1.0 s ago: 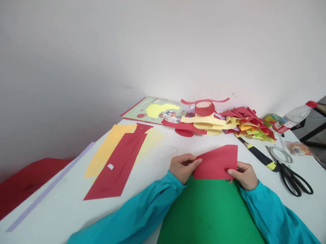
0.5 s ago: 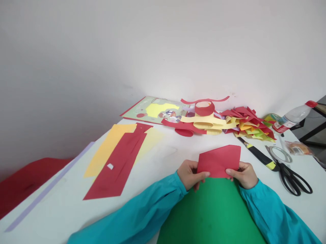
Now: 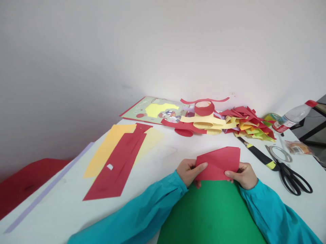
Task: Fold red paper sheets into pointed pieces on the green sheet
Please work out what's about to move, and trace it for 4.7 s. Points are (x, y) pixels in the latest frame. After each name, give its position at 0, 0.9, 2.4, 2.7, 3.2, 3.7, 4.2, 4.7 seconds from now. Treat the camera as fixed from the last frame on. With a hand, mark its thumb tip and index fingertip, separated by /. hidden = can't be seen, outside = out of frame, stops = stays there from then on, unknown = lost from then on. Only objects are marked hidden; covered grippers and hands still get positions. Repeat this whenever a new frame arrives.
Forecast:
red paper sheet with creases: (218, 165) (219, 183) (228, 199) (219, 174) (211, 177) (212, 194) (211, 196) (215, 193)
left hand: (210, 163)/(206, 174) (212, 170)/(209, 183) (219, 191)/(209, 193) (213, 170)/(204, 177) (219, 190)/(214, 175) (218, 188)/(220, 189) (205, 164)/(212, 184) (205, 160)/(198, 174)
right hand: (224, 174)/(226, 173) (230, 168)/(231, 168) (219, 182)/(224, 185) (225, 178)/(225, 164) (222, 184)/(217, 182) (219, 191)/(216, 196) (218, 187)/(218, 196) (225, 175)/(236, 185)

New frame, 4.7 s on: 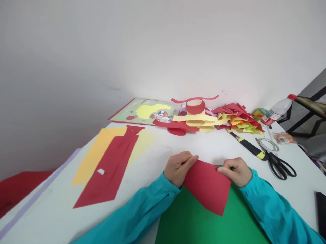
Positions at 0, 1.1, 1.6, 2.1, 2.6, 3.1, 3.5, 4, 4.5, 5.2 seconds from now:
red paper sheet with creases: (209, 184) (218, 176) (215, 170) (215, 167) (217, 161) (217, 160) (218, 160) (218, 161) (218, 161) (220, 171)
left hand: (198, 155)/(191, 169) (205, 164)/(201, 158) (201, 157)/(198, 155) (200, 160)/(198, 159) (198, 162)/(200, 165) (198, 163)/(200, 165) (198, 163)/(200, 166) (198, 163)/(199, 165) (199, 163)/(199, 166) (197, 166)/(201, 165)
right hand: (217, 168)/(229, 176) (223, 150)/(235, 163) (233, 142)/(232, 155) (229, 151)/(230, 153) (232, 154)/(232, 150) (235, 153)/(233, 150) (237, 150)/(233, 150) (242, 148)/(235, 147) (237, 152)/(236, 151) (229, 153)/(230, 155)

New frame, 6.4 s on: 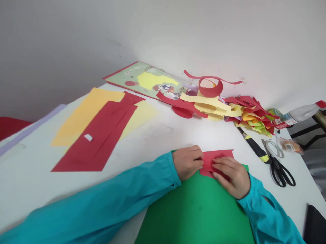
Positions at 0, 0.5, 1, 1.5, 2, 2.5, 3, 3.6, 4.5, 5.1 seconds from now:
red paper sheet with creases: (214, 163) (214, 166) (215, 167) (215, 168) (215, 167) (214, 167) (216, 163) (218, 164) (212, 185) (219, 155)
left hand: (204, 166)/(203, 168) (207, 159)/(204, 163) (206, 163)/(206, 161) (206, 159)/(205, 159) (207, 171)/(205, 164) (204, 181)/(202, 171) (206, 165)/(207, 158) (208, 154)/(206, 157) (206, 170)/(210, 160) (199, 145)/(196, 138)
right hand: (214, 174)/(210, 166) (221, 170)/(212, 164) (221, 170)/(214, 162) (222, 166)/(214, 159) (222, 168)/(216, 161) (212, 188)/(215, 171) (222, 167)/(217, 167) (218, 210)/(217, 181) (228, 167)/(230, 157) (218, 172)/(214, 170)

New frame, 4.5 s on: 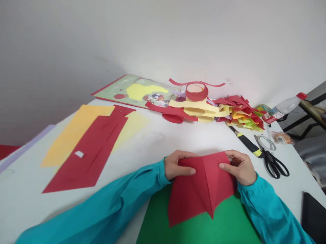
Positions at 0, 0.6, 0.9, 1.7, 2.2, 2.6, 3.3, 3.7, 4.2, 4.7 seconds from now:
red paper sheet with creases: (205, 184) (210, 155) (207, 161) (205, 186) (208, 178) (209, 179) (207, 191) (208, 194) (204, 197) (204, 196)
left hand: (197, 171)/(202, 161) (190, 148)/(187, 141) (192, 161)/(188, 141) (193, 159)/(196, 145) (195, 163)/(198, 167) (196, 167)/(200, 169) (195, 174)/(203, 177) (201, 190)/(206, 179) (201, 192)/(206, 175) (200, 187)/(203, 169)
right hand: (219, 165)/(221, 156) (210, 172)/(207, 170) (204, 184)/(200, 180) (218, 160)/(216, 156) (220, 158)/(220, 155) (233, 157)/(222, 156) (222, 154)/(219, 164) (217, 164)/(218, 165) (216, 181)/(207, 174) (215, 182)/(206, 176)

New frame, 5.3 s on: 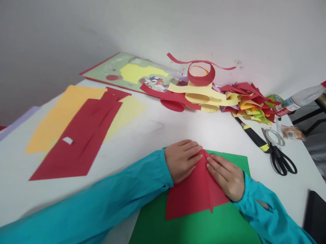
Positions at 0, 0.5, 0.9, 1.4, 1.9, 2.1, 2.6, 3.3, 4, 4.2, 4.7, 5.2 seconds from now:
left hand: (197, 165)/(202, 158) (197, 165)/(206, 159) (194, 175)/(206, 169) (195, 177)/(208, 170) (194, 175)/(208, 170) (193, 175)/(208, 169) (195, 177)/(208, 170) (195, 177)/(207, 170) (194, 176)/(207, 168) (194, 175)/(208, 170) (193, 177)/(208, 172) (194, 178)/(209, 170)

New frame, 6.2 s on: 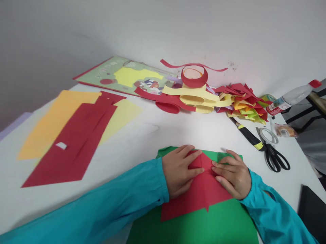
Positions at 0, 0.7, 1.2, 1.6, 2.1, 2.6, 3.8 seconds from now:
red paper sheet with creases: (201, 187) (196, 175) (197, 175) (195, 170) (195, 170) (198, 168) (202, 157)
left hand: (192, 179)/(205, 170) (189, 165)/(199, 161) (189, 164)/(199, 161) (185, 157)/(197, 155) (185, 157)/(197, 156) (191, 157)/(199, 154) (201, 144)/(204, 137)
right hand: (218, 178)/(210, 169) (214, 177)/(209, 166) (225, 176)/(221, 177) (225, 177)/(221, 175) (225, 179)/(227, 183) (210, 150)/(204, 143) (206, 144)/(205, 134)

